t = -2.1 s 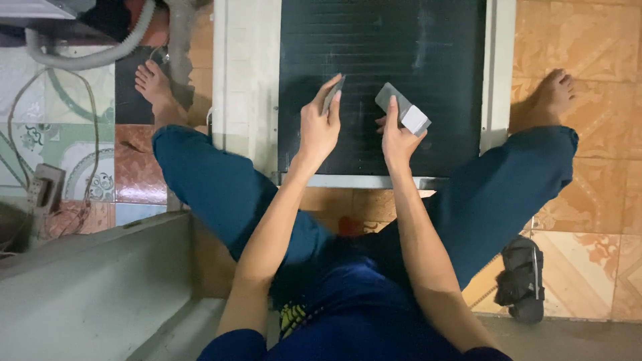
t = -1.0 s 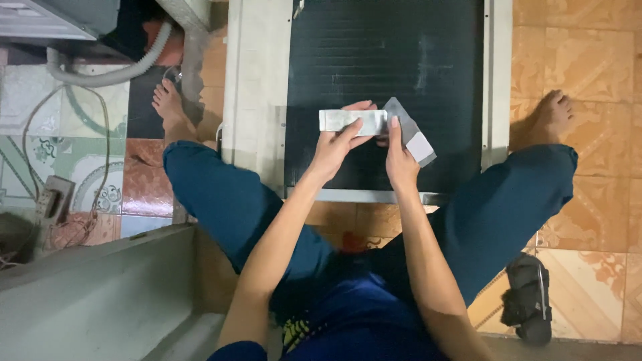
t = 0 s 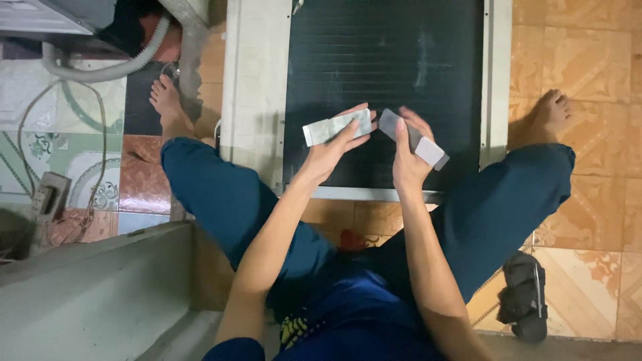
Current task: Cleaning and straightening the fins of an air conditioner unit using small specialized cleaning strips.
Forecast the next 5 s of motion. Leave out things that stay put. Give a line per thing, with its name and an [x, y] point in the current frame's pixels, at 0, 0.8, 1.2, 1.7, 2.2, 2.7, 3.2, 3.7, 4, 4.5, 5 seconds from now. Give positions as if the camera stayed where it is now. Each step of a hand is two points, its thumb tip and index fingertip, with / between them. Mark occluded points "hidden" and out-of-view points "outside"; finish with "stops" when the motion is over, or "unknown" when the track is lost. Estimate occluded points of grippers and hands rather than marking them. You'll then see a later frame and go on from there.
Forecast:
plain silver metal strip: [337, 126] [343, 131] [349, 131] [344, 129] [342, 129] [343, 126] [337, 122] [338, 121] [339, 123] [330, 119] [328, 111]
metal strip with white label: [412, 139] [399, 140] [397, 140] [389, 143] [395, 140] [397, 138] [409, 137] [407, 138] [398, 137] [412, 157] [420, 149]
left hand: [359, 121]/[366, 103] [362, 130]/[367, 116] [365, 128]/[372, 117] [362, 114]/[363, 112] [356, 106]/[367, 112] [361, 116]/[369, 112] [358, 116]/[364, 104] [362, 119]/[360, 110] [362, 125]/[361, 117] [354, 114]/[351, 105] [351, 105]/[348, 94]
right hand: [398, 121]/[398, 121] [379, 132]/[380, 128] [375, 133]/[382, 124] [360, 137]/[366, 129] [369, 131]/[374, 123] [374, 132]/[377, 129] [381, 122]/[388, 123] [378, 129]/[382, 130] [366, 132]/[374, 136] [377, 156]/[403, 118] unknown

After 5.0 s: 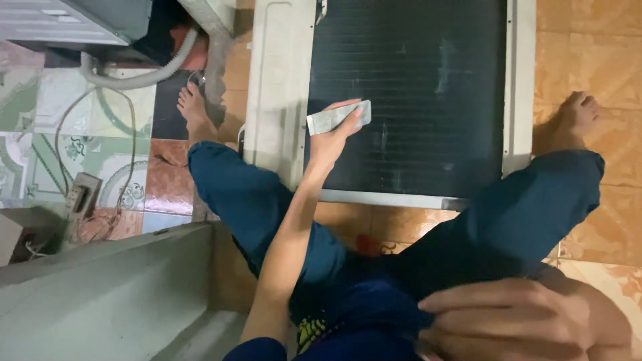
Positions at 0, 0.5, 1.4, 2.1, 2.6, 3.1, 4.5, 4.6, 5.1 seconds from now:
plain silver metal strip: [339, 117] [338, 115] [336, 117] [335, 119] [343, 120] [345, 120] [347, 126] [347, 127] [351, 107]
metal strip with white label: [428, 155] [434, 150] [420, 141] [424, 132] [375, 141] [410, 149] [415, 132] stops
left hand: [361, 112]/[358, 102] [362, 112]/[358, 102] [351, 108]/[351, 94] [333, 97]/[359, 100] [339, 98]/[370, 96] [349, 101]/[362, 98] [364, 124]/[360, 119] [364, 123]/[362, 117] [365, 108]/[364, 100]

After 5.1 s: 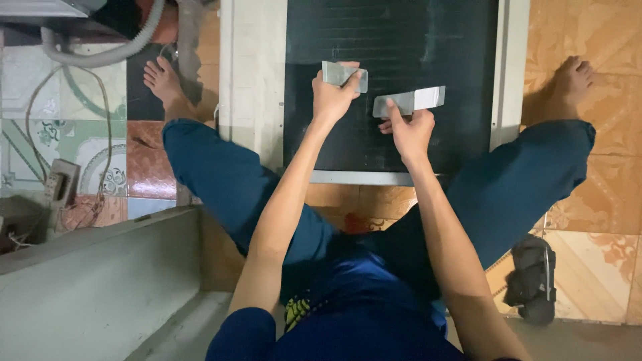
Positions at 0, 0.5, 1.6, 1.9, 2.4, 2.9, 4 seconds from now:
plain silver metal strip: [344, 76] [346, 78] [361, 74] [363, 73] [361, 77] [363, 78] [366, 92]
metal strip with white label: [409, 101] [407, 104] [405, 96] [403, 93] [399, 89] [403, 93] [412, 90]
left hand: [359, 77]/[358, 68] [360, 76]/[359, 67] [368, 71]/[361, 84] [370, 72]/[362, 85] [370, 75]/[365, 83] [370, 75]/[369, 81] [375, 92]/[369, 86]
right hand: [390, 103]/[391, 110] [389, 105]/[390, 109] [386, 100]/[389, 114] [384, 97]/[391, 110] [381, 96]/[392, 110] [384, 93]/[390, 113] [392, 86]/[389, 101]

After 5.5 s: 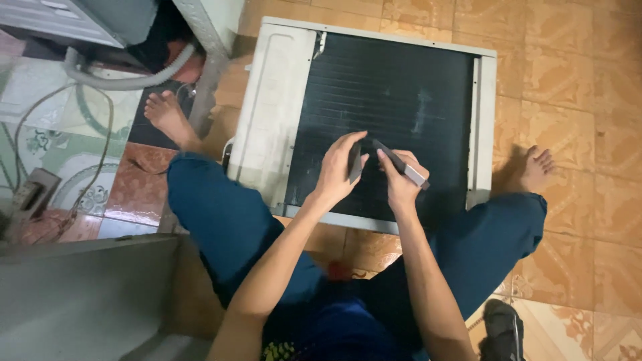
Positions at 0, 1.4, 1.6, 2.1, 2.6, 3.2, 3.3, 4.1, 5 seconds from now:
plain silver metal strip: [355, 162] [344, 159] [338, 159] [346, 153] [344, 155] [340, 145] [341, 146] [341, 147] [334, 146]
metal strip with white label: [401, 164] [403, 170] [399, 162] [401, 159] [398, 162] [409, 155] [408, 155] [411, 155] [410, 162]
left hand: [366, 156]/[367, 132] [360, 154]/[357, 135] [356, 154]/[352, 136] [352, 151]/[356, 133] [352, 149]/[356, 134] [365, 147]/[357, 137] [366, 148]/[359, 138] [358, 143]/[353, 133] [349, 143]/[350, 133]
right hand: [376, 153]/[383, 161] [373, 156]/[397, 146] [374, 151]/[396, 139] [386, 150]/[397, 137] [384, 151]/[387, 145] [383, 148]/[389, 148] [383, 148]/[389, 148] [386, 148]/[399, 145] [399, 147]/[401, 135]

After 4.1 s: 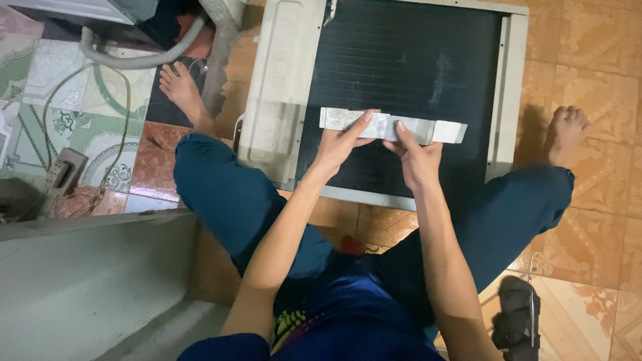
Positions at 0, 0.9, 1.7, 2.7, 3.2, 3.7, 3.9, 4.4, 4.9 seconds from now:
plain silver metal strip: [353, 122] [345, 121] [343, 122] [337, 132] [338, 124] [348, 115] [362, 115] [362, 100] [358, 99]
metal strip with white label: [427, 130] [426, 138] [424, 109] [405, 120] [405, 110] [427, 114] [427, 118] [435, 122] [421, 129]
left hand: [371, 118]/[366, 108] [361, 117]/[363, 107] [359, 116]/[363, 107] [351, 131]/[342, 149] [353, 128]/[346, 137] [366, 113]/[362, 124] [381, 109]/[376, 120] [379, 94]/[380, 88] [373, 92]/[382, 83]
right hand: [401, 123]/[415, 120] [415, 122]/[418, 109] [412, 123]/[398, 126] [405, 125]/[390, 135] [424, 113]/[393, 128] [443, 113]/[411, 111] [438, 118]/[412, 111] [426, 133]/[424, 108] [408, 125]/[415, 120]

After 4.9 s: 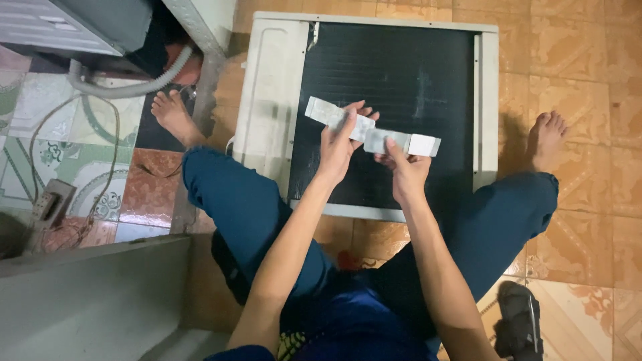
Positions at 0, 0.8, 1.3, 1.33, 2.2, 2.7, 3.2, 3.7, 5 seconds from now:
plain silver metal strip: [340, 119] [337, 129] [332, 133] [332, 133] [327, 127] [342, 131] [351, 128] [353, 127] [357, 131]
left hand: [353, 112]/[361, 103] [358, 130]/[355, 111] [363, 143]/[350, 119] [362, 142]/[349, 119] [340, 129]/[337, 120] [351, 132]/[348, 128] [359, 126]/[355, 117] [361, 125]/[354, 117] [364, 137]/[359, 131]
right hand: [389, 140]/[396, 136] [392, 138]/[396, 141] [384, 139]/[386, 146] [383, 138]/[385, 145] [388, 146]/[396, 145] [389, 147]/[391, 151] [387, 147]/[389, 154] [387, 148]/[388, 156] [382, 146]/[387, 168]

